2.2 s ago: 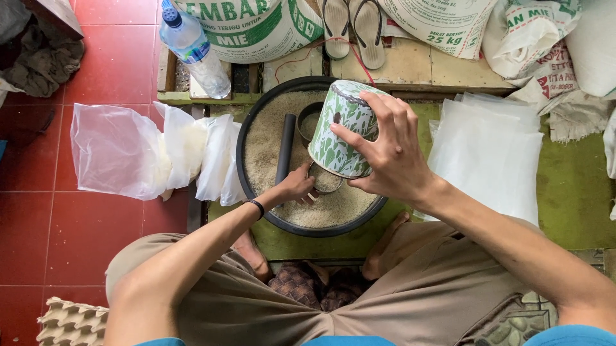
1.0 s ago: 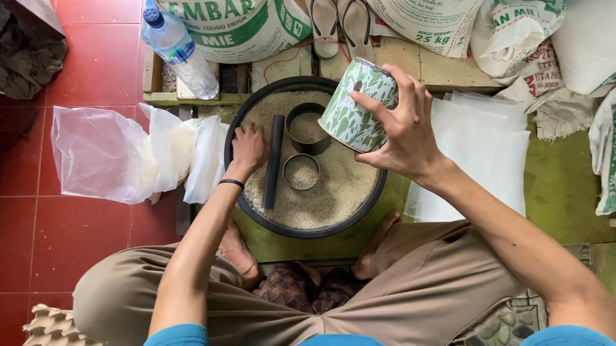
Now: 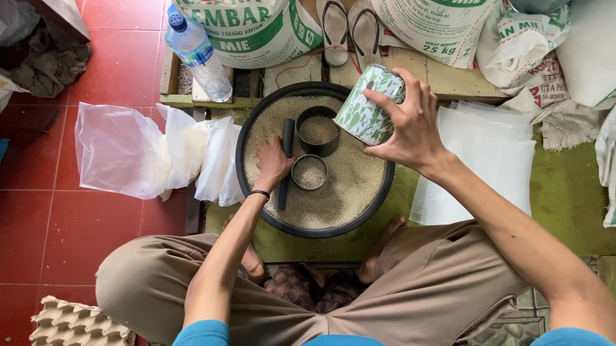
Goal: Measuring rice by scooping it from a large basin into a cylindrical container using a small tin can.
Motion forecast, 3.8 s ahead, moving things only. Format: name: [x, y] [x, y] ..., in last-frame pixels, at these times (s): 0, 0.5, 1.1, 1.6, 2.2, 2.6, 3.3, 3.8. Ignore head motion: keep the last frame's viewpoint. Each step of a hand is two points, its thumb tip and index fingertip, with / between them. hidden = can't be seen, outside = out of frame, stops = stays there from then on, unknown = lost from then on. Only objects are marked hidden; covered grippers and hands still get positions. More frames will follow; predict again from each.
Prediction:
green and white patterned enamel mug: [371, 105] [370, 103] [369, 104] [377, 103] [376, 114] [364, 146] [354, 144] [357, 146]
dark gray plastic pipe: [286, 163] [284, 155] [275, 134] [278, 125] [291, 125] [287, 132] [284, 140] [284, 140]
left hand: [296, 158]/[279, 142] [295, 146]/[287, 144] [288, 117]/[276, 119] [283, 132]/[275, 117] [296, 135]/[289, 117] [287, 141]/[283, 132] [322, 218]/[316, 223] [335, 220]/[325, 221]
right hand: [367, 144]/[367, 90] [367, 142]/[367, 90] [366, 141]/[365, 89] [374, 139]/[373, 89] [373, 149]/[371, 102] [366, 176]/[359, 137] [359, 171]/[348, 137] [362, 175]/[350, 137]

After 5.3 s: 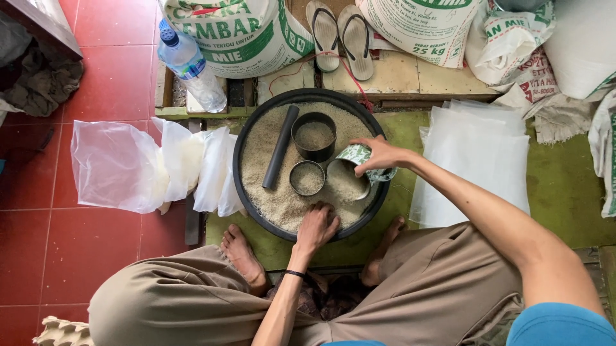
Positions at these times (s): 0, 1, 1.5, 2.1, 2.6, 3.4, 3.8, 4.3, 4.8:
green and white patterned enamel mug: [354, 170] [350, 164] [348, 176] [349, 174] [355, 175] [367, 162] [349, 164] [343, 165] [340, 160]
small metal measuring can: [307, 179] [307, 179] [307, 179] [307, 179] [307, 179] [318, 196] stops
left hand: [338, 220]/[332, 214] [342, 218]/[338, 223] [349, 225]/[345, 224] [360, 232]/[357, 222] [315, 196]/[313, 195] [305, 204]/[306, 184] [301, 192]/[304, 180] [302, 187]/[307, 177] [301, 187]/[306, 177]
right hand: [352, 175]/[350, 143] [349, 193]/[341, 150] [343, 205]/[340, 162] [349, 196]/[342, 158] [353, 185]/[344, 151] [365, 163]/[362, 129] [350, 168]/[350, 129] [335, 176]/[344, 135] [332, 176]/[341, 133]

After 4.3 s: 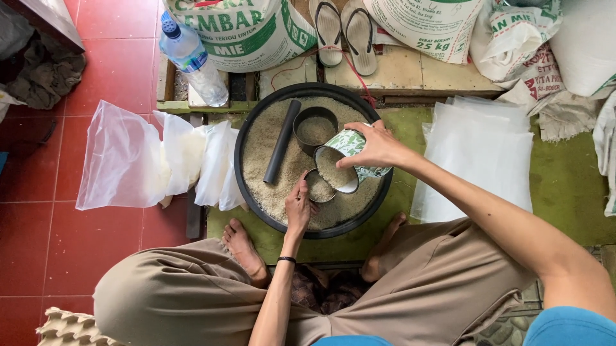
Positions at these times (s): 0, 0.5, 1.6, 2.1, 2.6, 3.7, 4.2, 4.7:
green and white patterned enamel mug: [345, 160] [341, 155] [336, 157] [335, 158] [327, 163] stops
left hand: [303, 182]/[308, 172] [302, 181]/[308, 172] [301, 183]/[307, 175] [302, 184]/[308, 177] [302, 184]/[312, 190] [302, 183]/[312, 191] [299, 183]/[309, 195] [301, 182]/[311, 196]
right hand: [337, 170]/[346, 129] [333, 170]/[343, 127] [326, 181]/[335, 133] [328, 183]/[331, 135] [324, 190]/[321, 141] [324, 195]/[319, 145] stops

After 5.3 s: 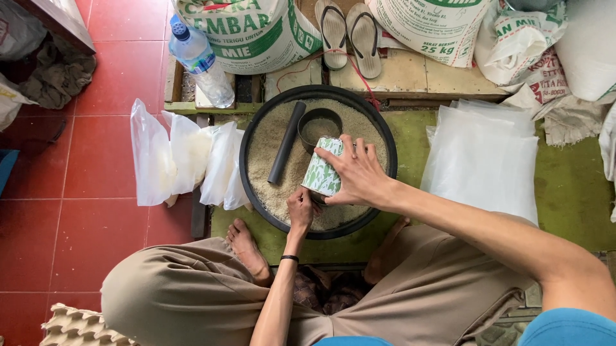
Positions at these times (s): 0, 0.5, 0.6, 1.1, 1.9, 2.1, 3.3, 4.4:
green and white patterned enamel mug: [327, 167] [327, 167] [326, 166] [326, 161] [325, 158] [325, 157] [331, 152] [334, 161]
left hand: [304, 184]/[314, 198] [304, 184]/[314, 198] [305, 182]/[315, 198] [305, 183]/[313, 197] [306, 182]/[314, 196] [307, 181]/[315, 195] [306, 182]/[313, 177] [307, 182]/[316, 188]
right hand: [328, 203]/[319, 147] [330, 200]/[317, 147] [329, 199]/[317, 145] [329, 197]/[316, 141] [330, 193]/[317, 138] [330, 192]/[317, 137] [335, 187]/[323, 130] [339, 197]/[326, 141]

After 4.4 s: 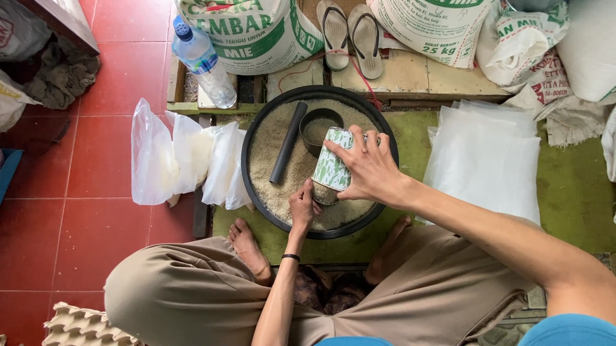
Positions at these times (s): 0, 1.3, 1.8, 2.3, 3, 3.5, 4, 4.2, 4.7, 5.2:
green and white patterned enamel mug: [336, 161] [330, 168] [328, 168] [321, 170] [315, 160] [317, 154] [332, 155] [329, 163] [318, 172] [331, 154]
left hand: [309, 181]/[318, 187] [309, 180]/[317, 187] [308, 183]/[318, 192] [314, 187]/[320, 202] [309, 186]/[316, 199] [309, 181]/[317, 195] [309, 181]/[315, 182] [309, 182]/[314, 180] [309, 187]/[316, 199] [306, 182]/[316, 185]
right hand: [342, 196]/[328, 141] [338, 205]/[320, 147] [337, 205]/[317, 147] [330, 209]/[309, 150] [324, 201]/[301, 141] [327, 193]/[306, 133] [338, 195]/[321, 135] [338, 201]/[321, 141] [328, 213]/[307, 154] [341, 194]/[322, 134]

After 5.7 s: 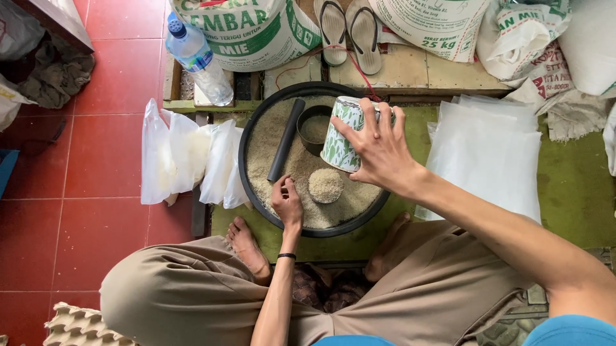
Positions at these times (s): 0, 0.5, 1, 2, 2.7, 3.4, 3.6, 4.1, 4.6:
green and white patterned enamel mug: [346, 135] [365, 111] [365, 111] [434, 140] [407, 190] [416, 189] [414, 194] stops
dark gray plastic pipe: [287, 140] [288, 138] [288, 141] [280, 156] [267, 151] [317, 171] [320, 163] [309, 170] [315, 171]
left hand: [287, 180]/[288, 175] [285, 182]/[275, 170] [284, 182]/[272, 171] [273, 168]/[265, 170] [214, 182]/[223, 182] [255, 172]/[269, 173] [259, 171]/[275, 173] [266, 175]/[262, 166] [307, 181]/[302, 166]
right hand: [356, 174]/[335, 117] [372, 157]/[354, 98] [368, 143]/[339, 110] [420, 158]/[433, 116] [406, 194]/[420, 179] [417, 183]/[424, 166] [414, 158]/[416, 145] [345, 169]/[337, 156] [348, 172]/[336, 158]

